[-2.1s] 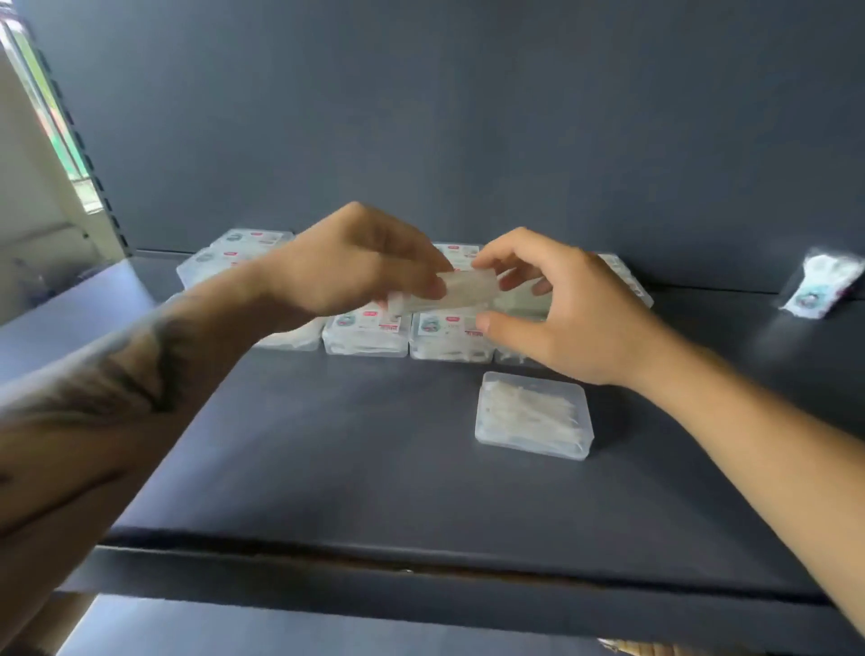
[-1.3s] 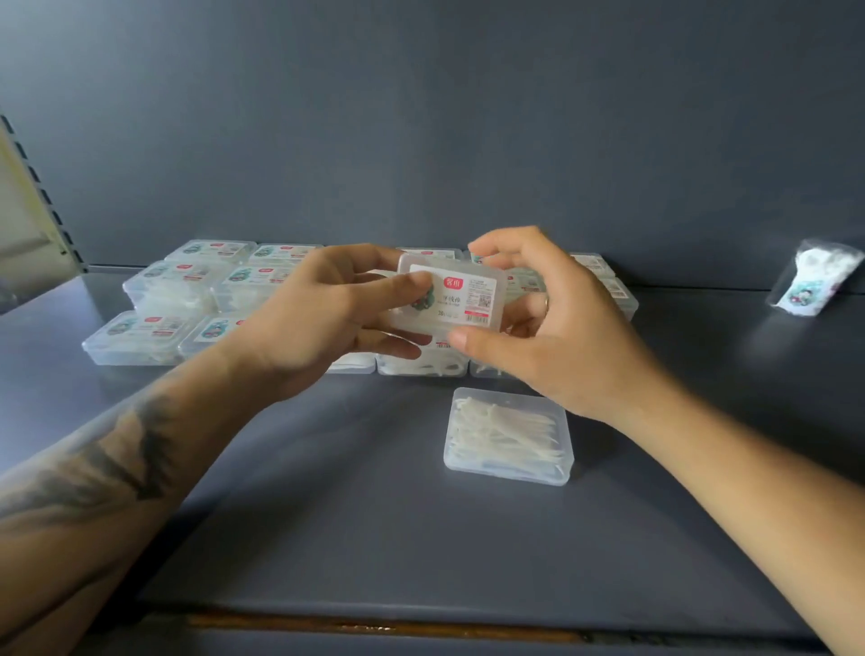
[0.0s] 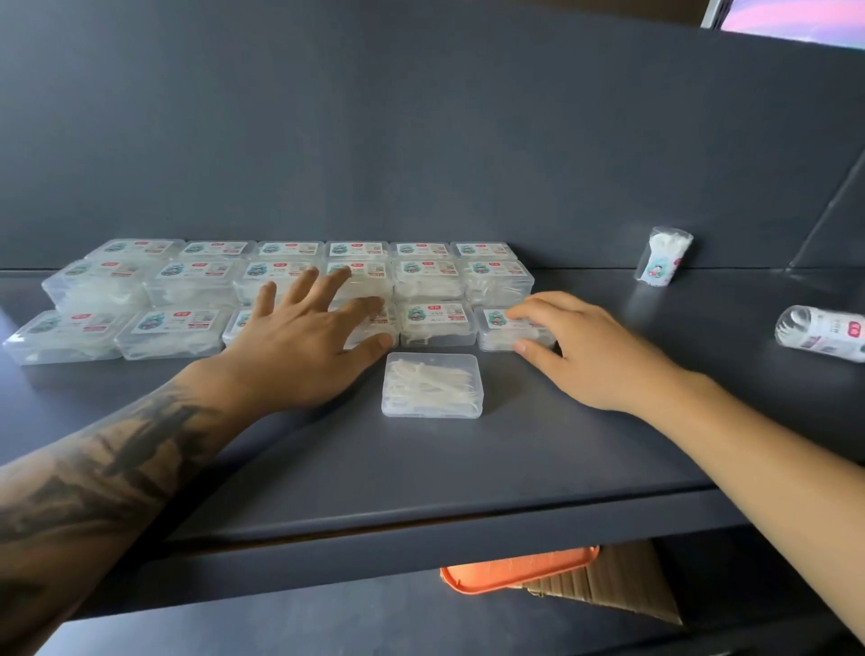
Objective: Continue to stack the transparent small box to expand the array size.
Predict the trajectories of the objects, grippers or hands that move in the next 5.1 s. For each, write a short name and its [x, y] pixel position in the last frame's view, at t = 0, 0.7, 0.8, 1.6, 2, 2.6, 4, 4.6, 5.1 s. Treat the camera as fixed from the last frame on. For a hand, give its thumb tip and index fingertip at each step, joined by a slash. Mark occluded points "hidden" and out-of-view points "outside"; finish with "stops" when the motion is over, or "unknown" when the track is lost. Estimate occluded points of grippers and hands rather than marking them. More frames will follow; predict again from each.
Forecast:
clear plastic floss pick box: [432, 385] [432, 385] [432, 385] [386, 395] [387, 383] [362, 340] outside outside outside
left hand: [389, 334]/[383, 297] [396, 315]/[391, 299] [402, 329]/[402, 324] [356, 354]/[357, 362] [346, 355]/[354, 364] [356, 407]/[357, 356] outside outside [103, 519]/[136, 412]
right hand: [520, 341]/[507, 314] [482, 346]/[475, 338] [459, 373]/[452, 362] [415, 357]/[408, 358] [414, 393]/[415, 335] [388, 377]/[401, 326] [48, 339]/[68, 299] [62, 332]/[90, 287] [181, 433]/[218, 364]

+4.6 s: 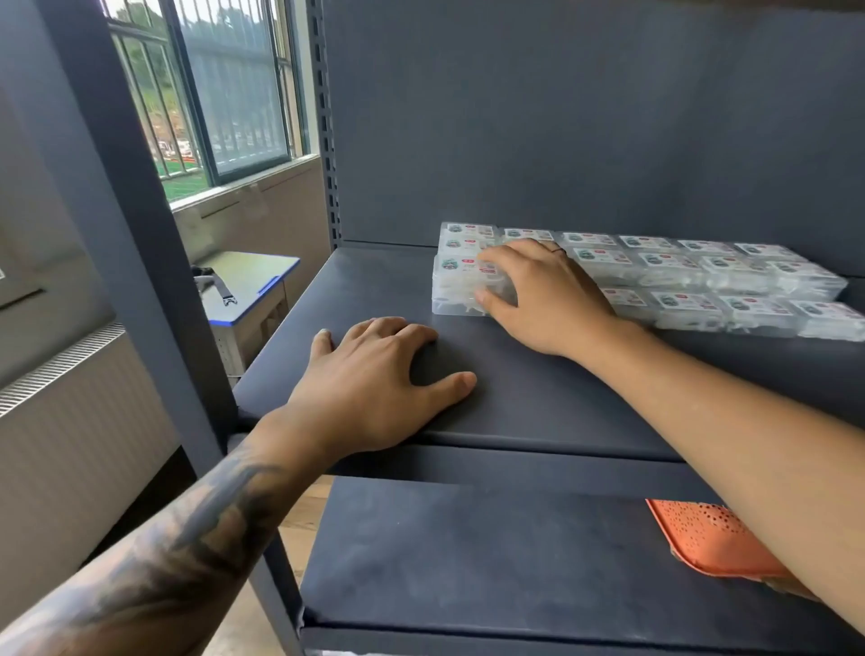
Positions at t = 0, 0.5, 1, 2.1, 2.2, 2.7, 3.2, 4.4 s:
left hand: [473, 371]/[438, 336] [699, 421]/[616, 354] outside outside outside outside outside outside
right hand: [481, 290]/[485, 258] [684, 371]/[667, 324] outside outside outside outside outside outside

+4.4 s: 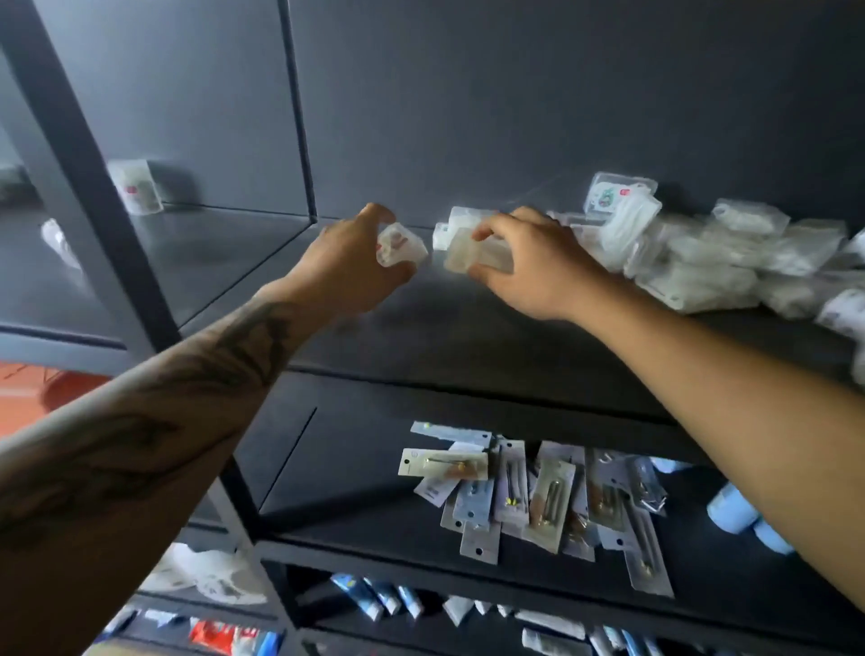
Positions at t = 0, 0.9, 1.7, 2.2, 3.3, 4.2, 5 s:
clear plastic floss pick box: [399, 248] outside outside outside outside outside outside
clear plastic floss pick box: [477, 253] outside outside outside outside outside outside
left hand: [414, 263]/[392, 220] outside outside outside outside outside outside
right hand: [471, 272]/[477, 239] outside outside outside outside outside outside

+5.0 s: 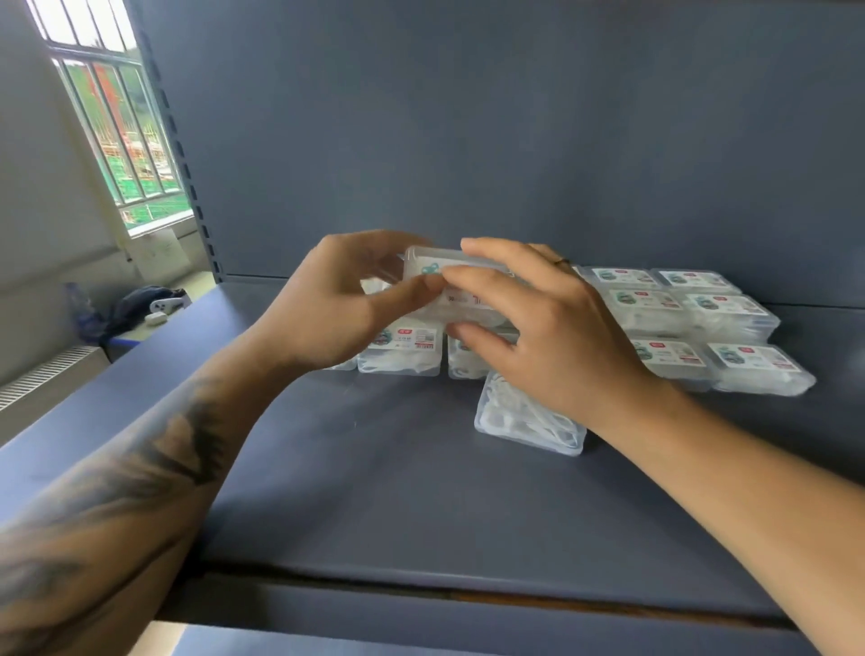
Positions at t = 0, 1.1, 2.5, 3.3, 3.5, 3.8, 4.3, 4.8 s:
clear plastic floss pick box: [457, 285] [396, 327] stops
clear plastic floss pick box: [530, 417] [530, 417] [499, 427] [502, 425] [503, 395] [491, 342] [486, 331] [485, 337]
left hand: [436, 278]/[438, 262] [352, 368]/[338, 303] [479, 439]/[470, 408] [446, 370]/[439, 439] [435, 431]/[439, 427] [428, 470]/[409, 418] [428, 467]/[407, 414] [444, 471]/[417, 424]
right hand: [461, 319]/[455, 270] [386, 345]/[393, 312] [525, 457]/[528, 392] [512, 492]/[501, 414] [520, 429]/[497, 367] [502, 362]/[486, 320] [495, 345]/[483, 310] [538, 382]/[533, 337]

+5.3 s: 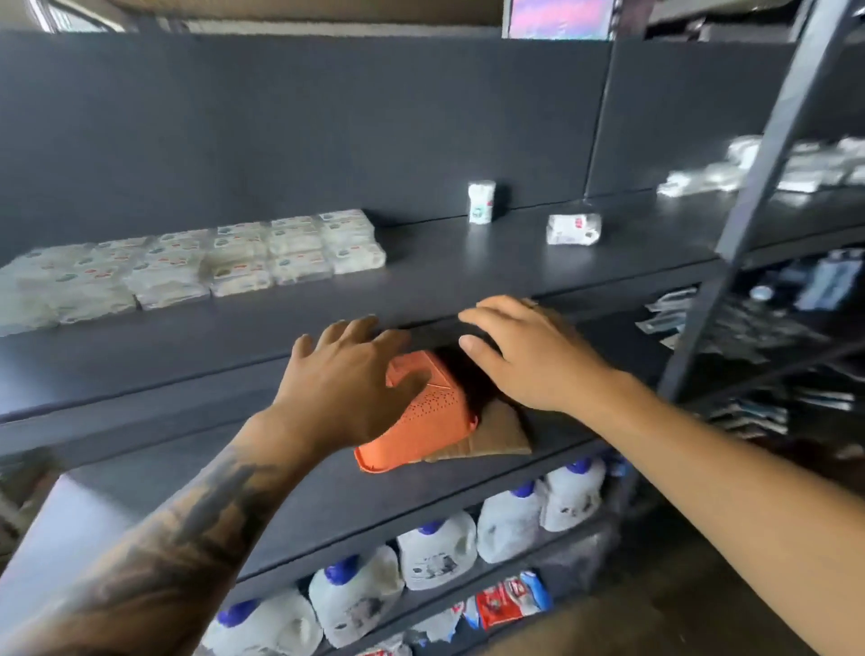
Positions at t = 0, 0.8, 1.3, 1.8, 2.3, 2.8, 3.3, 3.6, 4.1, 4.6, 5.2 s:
clear plastic floss pick box: hidden hidden [692, 183] [692, 183] [692, 183] [699, 184] [727, 178] [729, 202] [782, 277] [854, 474] outside
clear plastic floss pick box: hidden [770, 158] [770, 158] [770, 158] [775, 164] [756, 168] [777, 169] [782, 170] [836, 224] outside [544, 439]
left hand: [431, 365]/[414, 327] outside outside [852, 189]/[829, 178] [778, 174]/[755, 161] [754, 174]/[737, 166] [793, 158]/[773, 146] [818, 177]/[787, 168] outside outside [760, 619]/outside
right hand: [465, 331]/[462, 306] outside outside outside/[864, 177] [793, 167]/[785, 149] [769, 176]/[764, 159] [801, 174]/[788, 161] [820, 179]/[795, 167] outside/[844, 219] outside/[859, 340] [598, 469]/[531, 433]

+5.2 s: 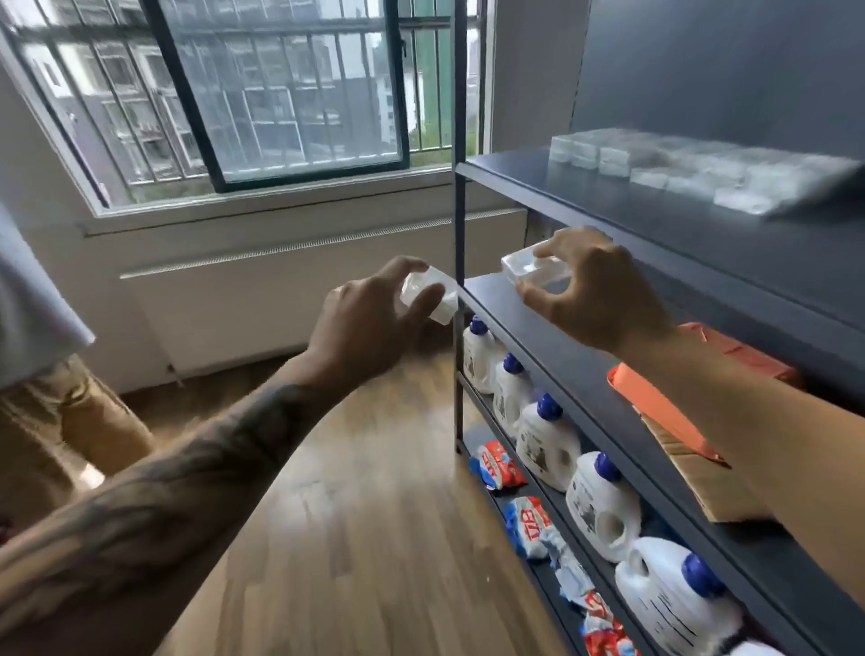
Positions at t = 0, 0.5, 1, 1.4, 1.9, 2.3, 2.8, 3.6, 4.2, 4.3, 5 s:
clear plastic floss pick box: [431, 293] [519, 211] [627, 200] [638, 205] [659, 171] [691, 156] [695, 144] [696, 143] [686, 161] [685, 164] [685, 180]
clear plastic floss pick box: [537, 266] [593, 185] [667, 198] stops
left hand: [438, 287]/[425, 265] [527, 188]/[521, 179] [606, 172]/[615, 167] [609, 170]/[619, 170] [621, 144]/[635, 133] [654, 114]/[655, 125] [651, 118]/[665, 104] [644, 126]/[661, 103] [640, 155]/[666, 121] [639, 157]/[667, 124] [629, 163]/[661, 138]
right hand: [522, 284]/[538, 260] [577, 192]/[592, 178] [637, 194]/[660, 186] [625, 179]/[661, 168] [654, 144]/[653, 136] [670, 142]/[679, 122] [670, 119]/[689, 102] [666, 123]/[694, 102] [645, 155]/[662, 130] [646, 155]/[662, 132] [651, 158]/[668, 152]

